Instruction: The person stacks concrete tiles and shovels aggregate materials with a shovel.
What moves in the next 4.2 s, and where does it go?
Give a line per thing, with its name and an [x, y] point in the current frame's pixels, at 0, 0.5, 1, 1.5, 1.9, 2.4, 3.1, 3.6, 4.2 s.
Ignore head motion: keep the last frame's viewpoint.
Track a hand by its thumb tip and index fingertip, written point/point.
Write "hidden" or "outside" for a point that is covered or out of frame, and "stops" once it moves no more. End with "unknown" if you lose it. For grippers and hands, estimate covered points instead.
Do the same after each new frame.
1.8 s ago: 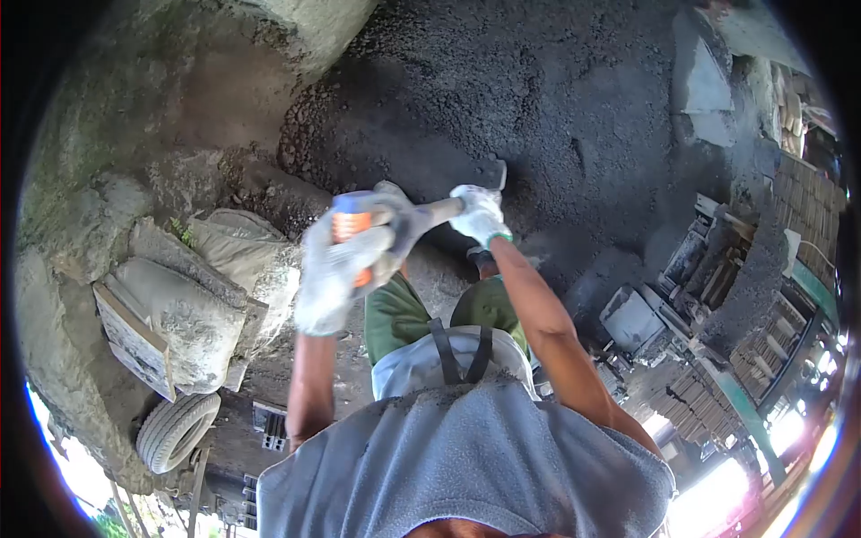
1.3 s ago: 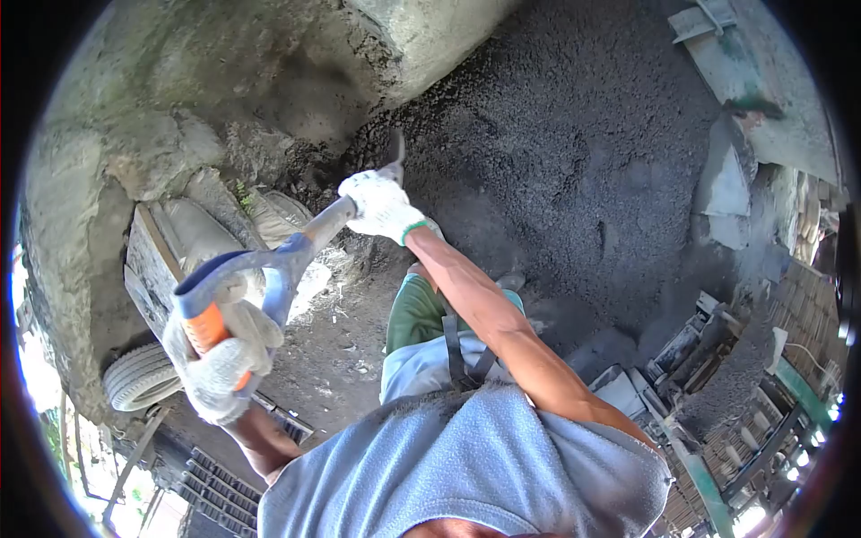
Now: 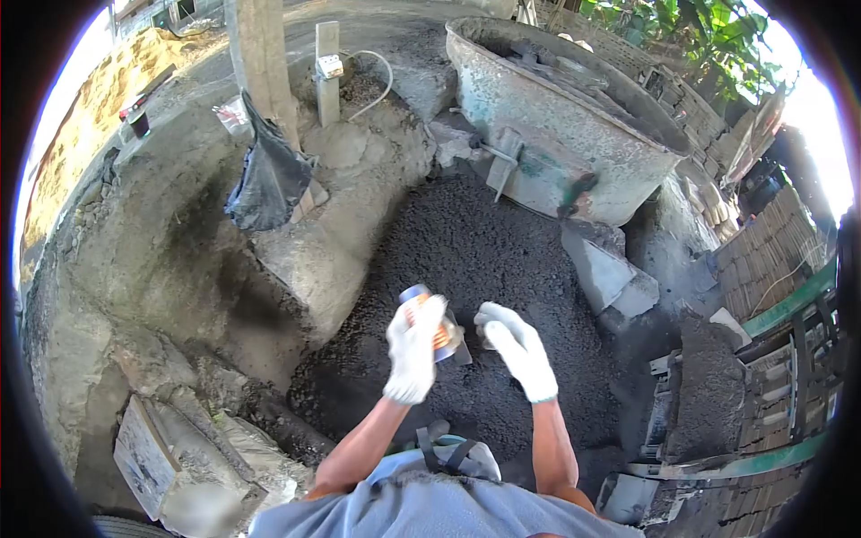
shovel with blue and orange D-handle: [444, 334] [512, 309] [477, 266] [475, 249] [476, 250] [477, 234] [594, 252] [580, 189] [532, 47]
left hand: [437, 303]/[437, 304] [449, 191]/[451, 200] [345, 69]/[348, 78] [342, 69]/[346, 75] [342, 68]/[346, 73] [427, 154]/[427, 155] [613, 248]/[598, 233] [353, 263]/[349, 263] [341, 277]/[341, 281]
right hand: [483, 331]/[484, 310] [570, 314]/[587, 305] [541, 264]/[555, 262] [526, 247]/[542, 245] [524, 253]/[537, 252] [529, 230]/[543, 215] [544, 270]/[558, 260] [553, 189]/[562, 189] [540, 2]/[542, 8]

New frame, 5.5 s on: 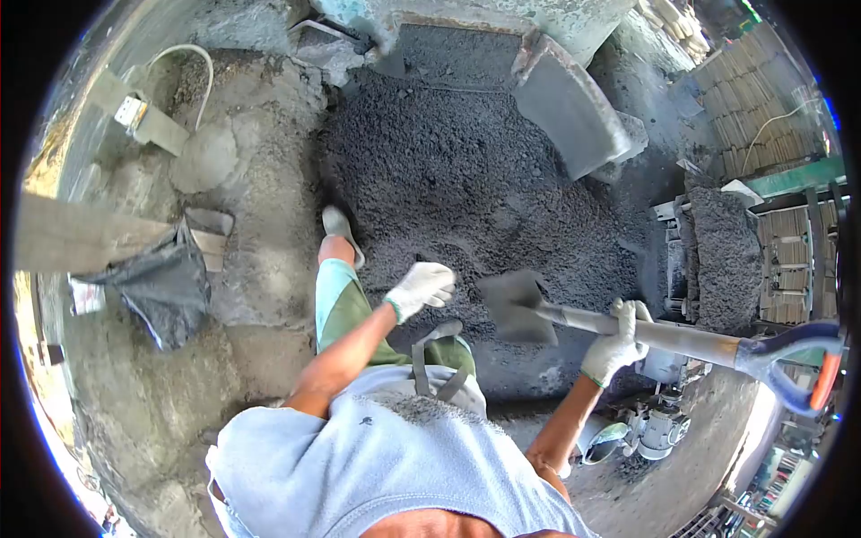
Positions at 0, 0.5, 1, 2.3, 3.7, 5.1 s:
shovel with blue and orange D-handle: [652, 334] [510, 331] [481, 343] [494, 234] [507, 241] [498, 237]
left hand: [454, 276]/[454, 282] [458, 254]/[457, 254] [453, 197]/[455, 200] [511, 175]/[502, 176] [406, 139]/[399, 131] [468, 210]/[466, 224]
right hand: [626, 304]/[636, 301] [586, 438]/[593, 399] [558, 525]/[575, 487] [509, 384]/[507, 377] [500, 382]/[499, 382] [502, 382]/[502, 382]

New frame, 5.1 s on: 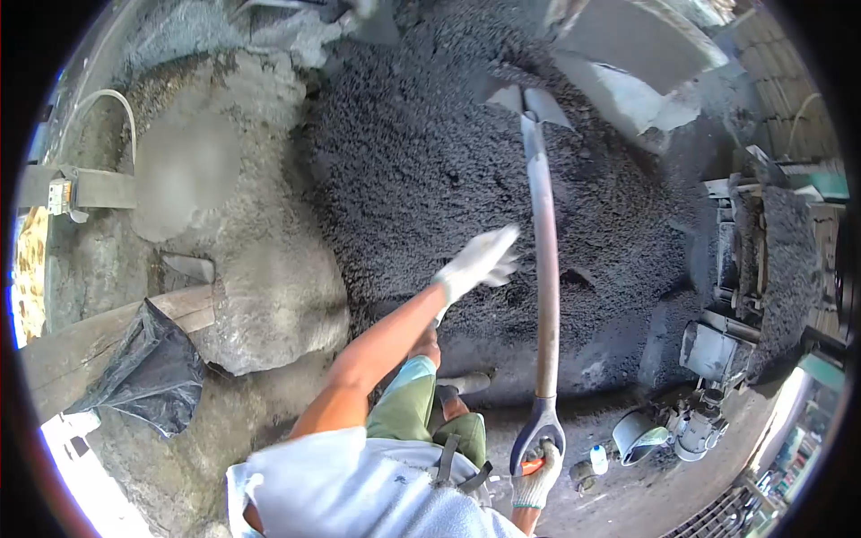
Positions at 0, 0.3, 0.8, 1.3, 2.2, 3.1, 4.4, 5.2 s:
shovel with blue and orange D-handle: [546, 256] [531, 274] [512, 215] [535, 200] [515, 192] [535, 275] [508, 259] [489, 361]
left hand: [509, 237]/[506, 253] [565, 266]/[558, 270] [531, 145]/[518, 145] [564, 142]/[551, 136] [536, 129]/[527, 136] [557, 222]/[548, 223] [520, 190]/[516, 192] [509, 311]/[504, 310]
right hand: [548, 445]/[548, 442] [527, 469]/[527, 459] [540, 396]/[540, 392] [539, 394]/[541, 387] [554, 426]/[552, 421] [548, 483]/[556, 476] [540, 419]/[540, 416] [525, 492]/[522, 486]

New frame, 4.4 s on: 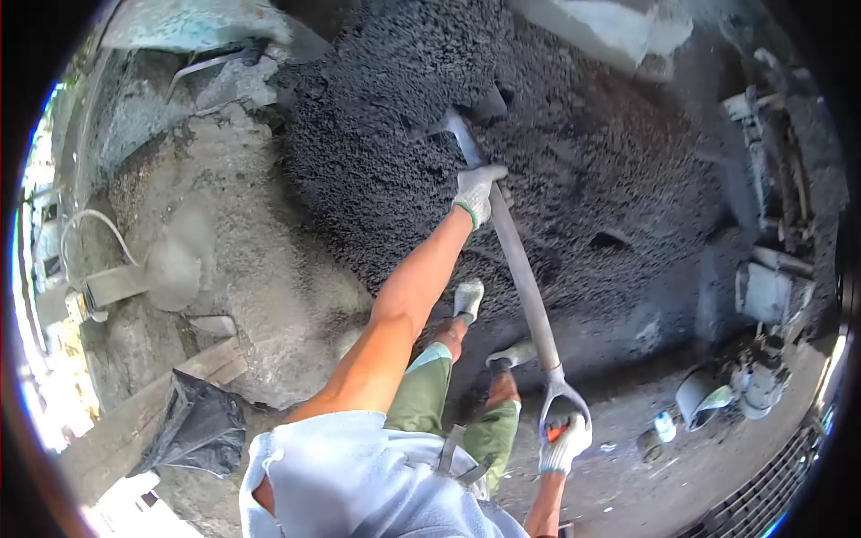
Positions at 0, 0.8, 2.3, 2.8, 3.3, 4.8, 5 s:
shovel with blue and orange D-handle: [511, 249] [503, 371] [485, 367] [578, 501] [589, 377] [585, 387] [587, 369]
left hand: [506, 168]/[503, 171] [502, 325]/[497, 323] [491, 323]/[488, 325] unknown
right hand: [578, 415]/[579, 412] [571, 490]/[569, 484] [556, 512]/[563, 507] [626, 535]/[628, 519] [606, 533]/[609, 524] [600, 530]/[605, 519] [605, 522]/[609, 512]

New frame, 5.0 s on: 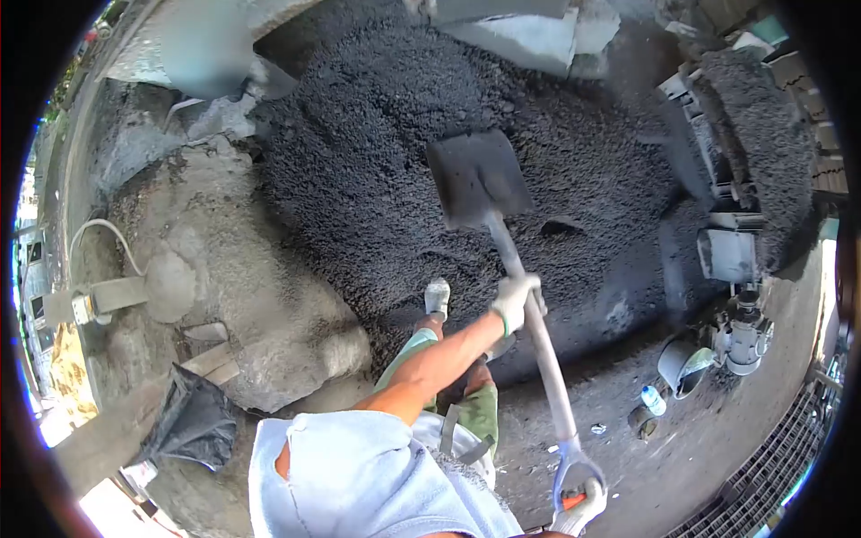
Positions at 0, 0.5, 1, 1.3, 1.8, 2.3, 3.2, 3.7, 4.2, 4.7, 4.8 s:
shovel with blue and orange D-handle: [535, 323] [477, 261] [413, 223] [498, 298] [437, 237] [442, 262] [430, 302] [374, 277] [544, 417] [403, 434] [381, 420]
left hand: [535, 274]/[531, 277] [480, 216]/[476, 218] [361, 134]/[365, 147] [488, 240]/[486, 243] [428, 191]/[427, 198] [426, 215]/[426, 219] [409, 248]/[409, 252] [309, 227]/[316, 225] [448, 307]/[478, 284] [206, 324]/[203, 313] [124, 330]/[123, 325]
right hand: [592, 474]/[594, 466] [535, 415]/[539, 409] [553, 407]/[555, 397] [612, 459]/[613, 451] [569, 398]/[571, 385] [551, 410]/[554, 400] [539, 434]/[545, 422] [542, 423]/[536, 416] [736, 531]/[760, 513] [594, 497]/[590, 512] [580, 507]/[560, 525]

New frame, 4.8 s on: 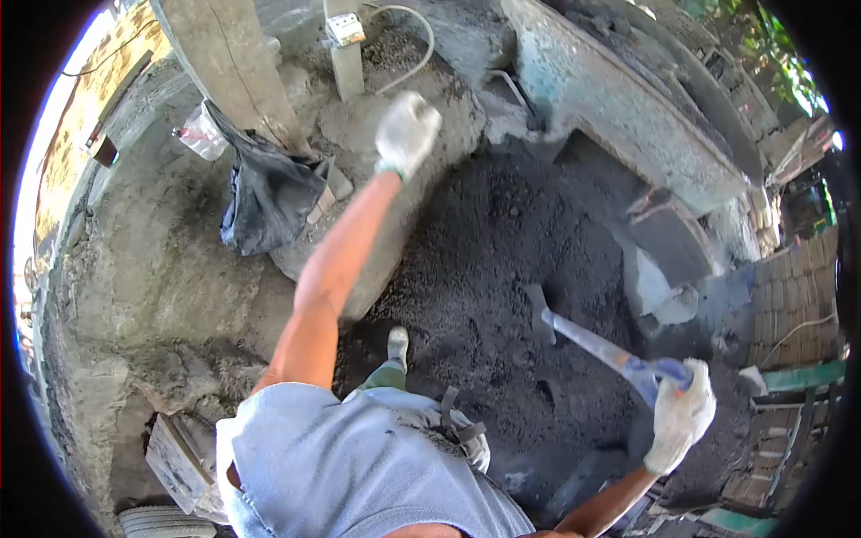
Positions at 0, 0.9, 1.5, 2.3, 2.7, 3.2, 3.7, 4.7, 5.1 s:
shovel with blue and orange D-handle: [599, 346] [588, 288] [591, 337] [511, 365] [510, 384] [518, 384] [520, 384] [584, 434] [549, 420]
left hand: [436, 116]/[428, 111] [358, 24]/[357, 21] [367, 382]/[363, 381] [346, 412]/[347, 417] [354, 441]/[349, 441] [358, 398]/[360, 399] [365, 417]/[363, 425] [359, 416]/[361, 418] [378, 407]/[377, 412]
right hand: [678, 381]/[687, 365] [674, 322]/[685, 304] [676, 353]/[691, 336] [590, 361]/[597, 342] [559, 382]/[569, 374] [560, 381]/[570, 378] [560, 380]/[571, 384] [661, 452]/[682, 433] [591, 407]/[601, 408]

